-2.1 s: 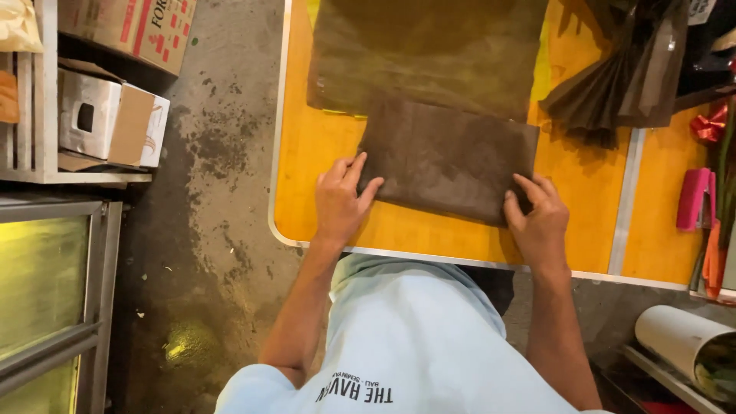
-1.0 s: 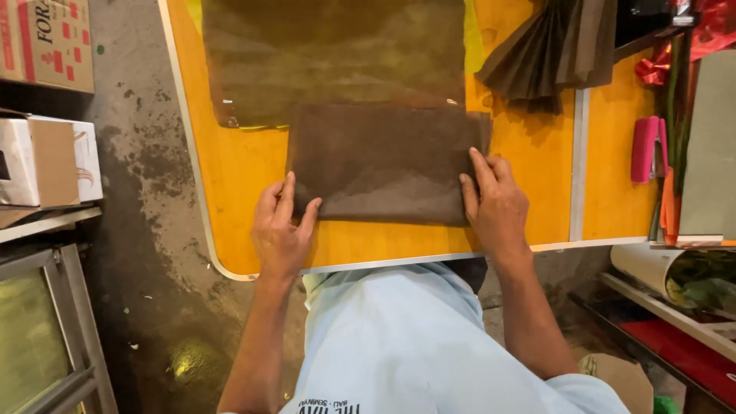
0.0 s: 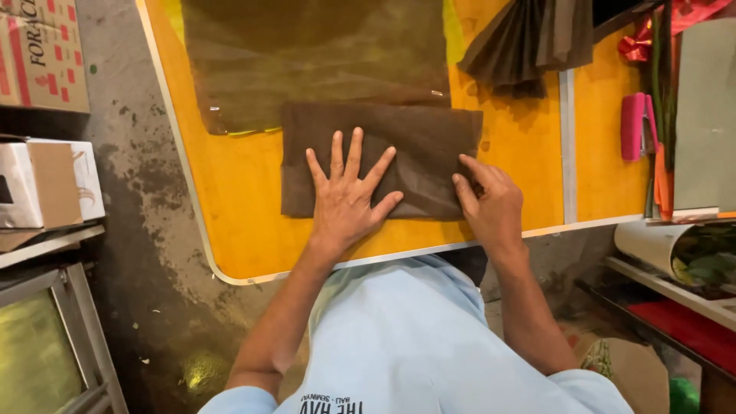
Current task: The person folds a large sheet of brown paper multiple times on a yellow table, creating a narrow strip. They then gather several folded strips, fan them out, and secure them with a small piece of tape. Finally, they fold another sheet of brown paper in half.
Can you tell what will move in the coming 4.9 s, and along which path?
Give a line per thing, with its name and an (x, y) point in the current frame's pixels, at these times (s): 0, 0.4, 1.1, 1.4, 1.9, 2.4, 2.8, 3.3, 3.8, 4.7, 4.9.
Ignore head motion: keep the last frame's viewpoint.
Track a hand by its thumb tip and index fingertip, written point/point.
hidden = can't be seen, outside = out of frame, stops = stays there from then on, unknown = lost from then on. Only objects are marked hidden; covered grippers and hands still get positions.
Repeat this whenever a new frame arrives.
left hand: (402, 194)/(394, 150) (399, 206)/(391, 156) (413, 196)/(390, 148) (411, 203)/(390, 153) (409, 207)/(391, 155) (393, 206)/(387, 162) (364, 198)/(360, 162) (299, 198)/(275, 164) (368, 229)/(356, 191) (412, 247)/(406, 205) (413, 246)/(407, 203)
right hand: (455, 178)/(459, 157) (460, 177)/(462, 157) (459, 155)/(452, 139) (466, 152)/(462, 136) (467, 181)/(469, 168) (355, 198)/(353, 167) (408, 179)/(404, 144) (427, 180)/(429, 144) (435, 177)/(441, 141) (438, 147)/(441, 119) (432, 117)/(432, 84)

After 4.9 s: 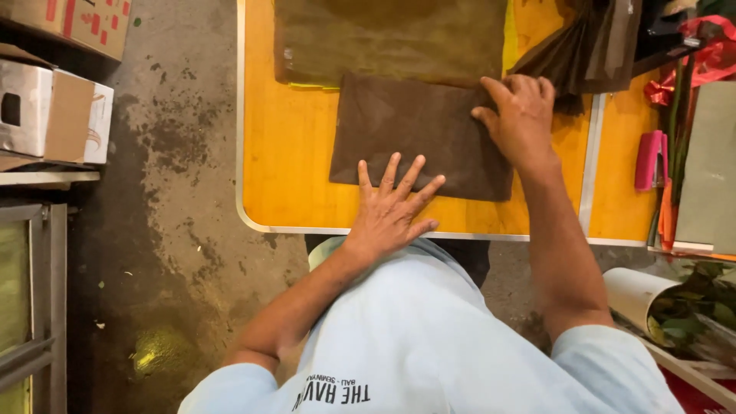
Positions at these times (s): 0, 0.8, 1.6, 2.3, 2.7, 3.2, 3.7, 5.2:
folded brown paper sheet: (425, 137) (427, 134) (427, 145) (424, 140) (424, 154) (424, 158) (423, 151) (417, 150)
left hand: (438, 222)/(444, 178) (439, 221)/(439, 174) (436, 219)/(430, 183) (418, 198)/(423, 172) (317, 132)/(321, 116) (354, 167)/(346, 160) (351, 161)/(343, 150) (361, 170)/(373, 153)
right hand: (477, 110)/(485, 79) (493, 164)/(489, 161) (485, 206)/(482, 206) (484, 197)/(476, 183) (475, 214)/(466, 204) (527, 182)/(539, 171) (506, 171)/(519, 152) (494, 171)/(494, 165)

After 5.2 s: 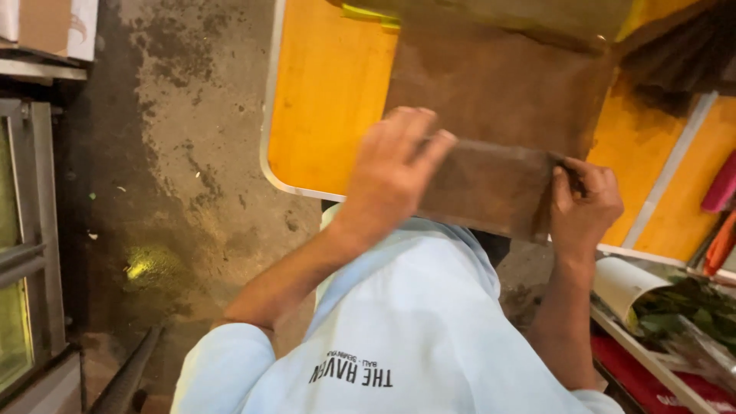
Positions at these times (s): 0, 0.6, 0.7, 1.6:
folded brown paper sheet: (488, 133) (497, 128) (509, 126) (532, 129)
left hand: (426, 154)/(446, 136) (511, 205)/(533, 160) (513, 208)/(540, 160) (563, 203)/(583, 166)
right hand: (563, 169)/(566, 163) (570, 194)/(585, 183) (567, 192)/(578, 180) (588, 194)/(596, 186)

